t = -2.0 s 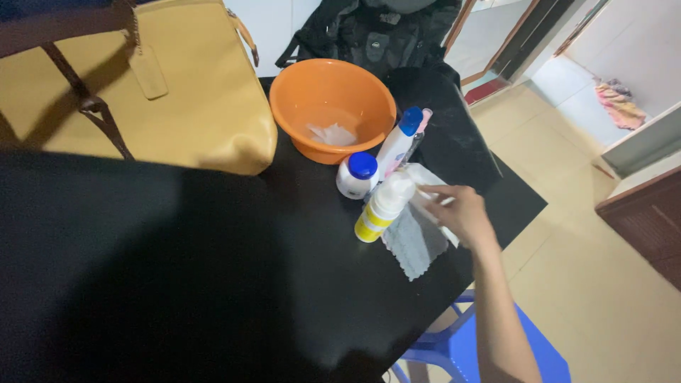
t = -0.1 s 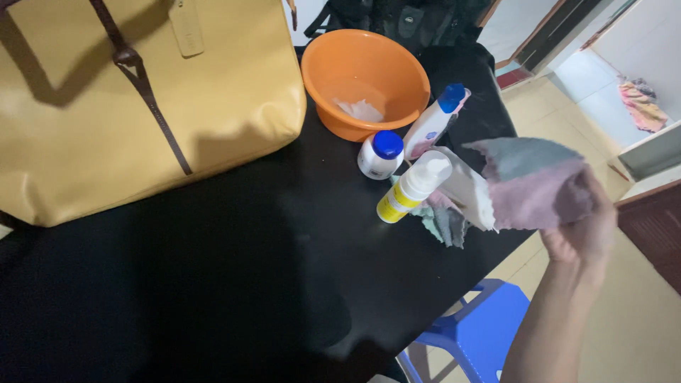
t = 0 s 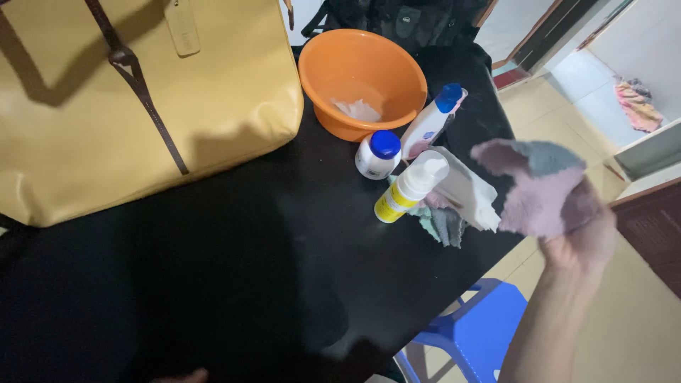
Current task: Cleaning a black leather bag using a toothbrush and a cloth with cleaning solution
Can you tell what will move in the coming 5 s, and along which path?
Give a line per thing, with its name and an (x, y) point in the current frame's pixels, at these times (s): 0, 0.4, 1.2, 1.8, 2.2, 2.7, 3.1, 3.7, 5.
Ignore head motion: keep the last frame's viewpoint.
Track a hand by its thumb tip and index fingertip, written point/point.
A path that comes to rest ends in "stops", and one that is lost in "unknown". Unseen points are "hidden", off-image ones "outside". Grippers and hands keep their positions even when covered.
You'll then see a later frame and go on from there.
grey and pink cleaning cloth: (537, 186) (397, 276) (98, 320) (64, 277) (84, 300) (102, 348) (115, 351) outside (110, 365)
black leather bag: (181, 293) (181, 293) (130, 336) (154, 315) (166, 310) (174, 309) (190, 291) (173, 294) (167, 298)
left hand: (77, 366)/(104, 299) outside/(216, 321) outside (15, 333)/outside (21, 327)/outside (25, 319)/outside (49, 297)/(10, 276) (60, 294)/(42, 294) (43, 302)/(9, 284)
right hand: (576, 181)/(578, 166) (403, 202)/(402, 200) (147, 327)/(71, 348) (84, 286)/(31, 294) (112, 305)/(57, 320) (124, 350)/(66, 378) (125, 334)/(86, 363) (168, 381)/outside outside

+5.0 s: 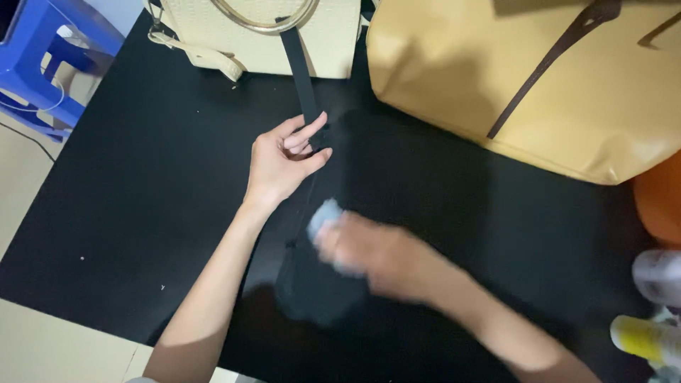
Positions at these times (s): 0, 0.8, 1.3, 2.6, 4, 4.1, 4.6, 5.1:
grey and pink cleaning cloth: (332, 232) (350, 216) (364, 143) (351, 166) (395, 134) (365, 170) (398, 136) (366, 162)
left hand: (328, 149)/(321, 120) (324, 141)/(304, 138) (328, 143)/(302, 134) (301, 126)/(301, 139) (330, 144)/(329, 133) (329, 144)/(328, 134) (330, 146)/(327, 129) (346, 124)/(327, 137)
right hand: (346, 265)/(323, 262) (369, 241)/(337, 249) (383, 181)/(353, 145) (366, 192)/(324, 171) (388, 148)/(387, 116) (353, 196)/(348, 164) (384, 164)/(389, 124) (371, 195)/(348, 168)

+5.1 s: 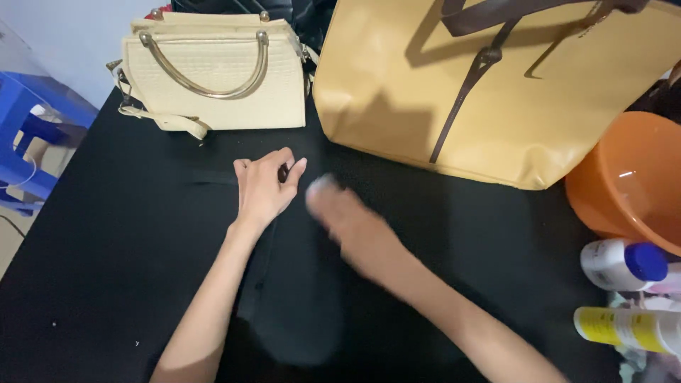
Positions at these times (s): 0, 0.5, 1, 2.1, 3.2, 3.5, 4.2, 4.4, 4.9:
grey and pink cleaning cloth: (326, 195) (342, 279) (363, 227) (318, 288) (356, 278) (339, 168) (344, 183) (359, 219) (350, 173)
left hand: (303, 164)/(288, 177) (308, 165)/(292, 178) (302, 191)/(269, 202) (293, 178)/(277, 204) stops
right hand: (334, 224)/(310, 202) (325, 307)/(296, 319) (345, 247)/(319, 217) (365, 292)/(302, 303) (368, 225)/(337, 211) (354, 190)/(325, 169) (345, 201)/(334, 175) (338, 219)/(335, 187) (344, 189)/(336, 163)

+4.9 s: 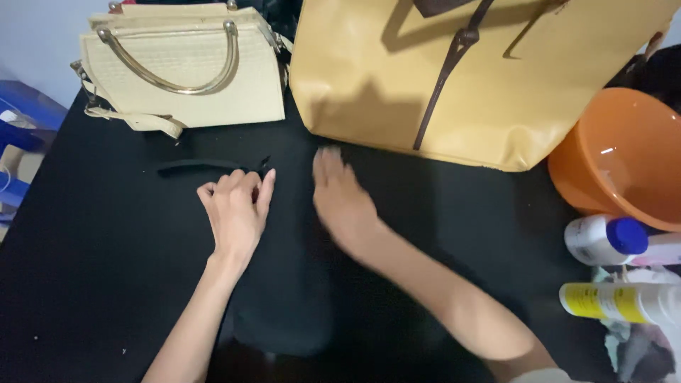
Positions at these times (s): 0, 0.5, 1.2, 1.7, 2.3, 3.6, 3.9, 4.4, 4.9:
grey and pink cleaning cloth: (332, 166) (330, 205) (325, 211) (345, 249) (345, 233) (354, 318) (356, 331) (345, 313) (346, 245)
right hand: (327, 183)/(317, 156) (326, 231)/(311, 201) (329, 233)/(308, 208) (342, 272)/(316, 238) (349, 264)/(329, 229) (324, 348)/(299, 312) (326, 376)/(293, 360) (362, 331)/(334, 327) (360, 266)/(335, 261)

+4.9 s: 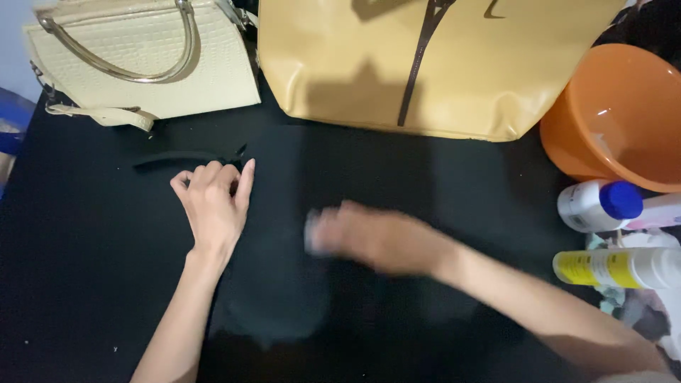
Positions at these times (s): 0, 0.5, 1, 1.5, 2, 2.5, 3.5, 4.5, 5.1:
grey and pink cleaning cloth: (330, 232) (327, 193) (340, 187) (338, 184) (343, 160) (350, 197) (368, 204) (373, 279) (381, 202)
left hand: (250, 165)/(238, 191) (249, 165)/(239, 190) (250, 166)/(237, 189) (251, 166)/(239, 189) (322, 209)/(322, 187) (320, 210)/(322, 187) (322, 207)/(322, 184) (315, 207)/(323, 187) (315, 203)/(323, 187)
right hand: (345, 252)/(319, 249) (320, 217)/(303, 183) (311, 187)/(313, 152) (333, 194)/(327, 159) (346, 178)/(329, 139) (332, 199)/(326, 164) (341, 206)/(339, 170) (345, 284)/(331, 247) (374, 206)/(369, 172)

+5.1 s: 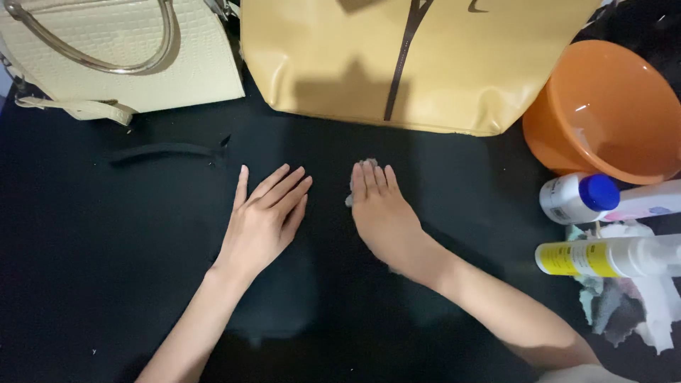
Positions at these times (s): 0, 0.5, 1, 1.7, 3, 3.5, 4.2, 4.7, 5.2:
grey and pink cleaning cloth: (370, 197) (371, 276) (366, 321) (397, 293) (392, 234) (365, 153) (312, 152) (449, 186) (459, 168)
left hand: (304, 198)/(312, 181) (305, 203)/(314, 183) (306, 203)/(313, 183) (307, 202)/(315, 182) (321, 217)/(313, 183) stops
right hand: (364, 201)/(358, 168) (343, 297)/(314, 252) (314, 367)/(297, 317) (384, 332)/(347, 320) (369, 230)/(356, 194) (354, 159)/(350, 132) (309, 167)/(280, 135) (421, 167)/(426, 146) (459, 171)/(448, 139)

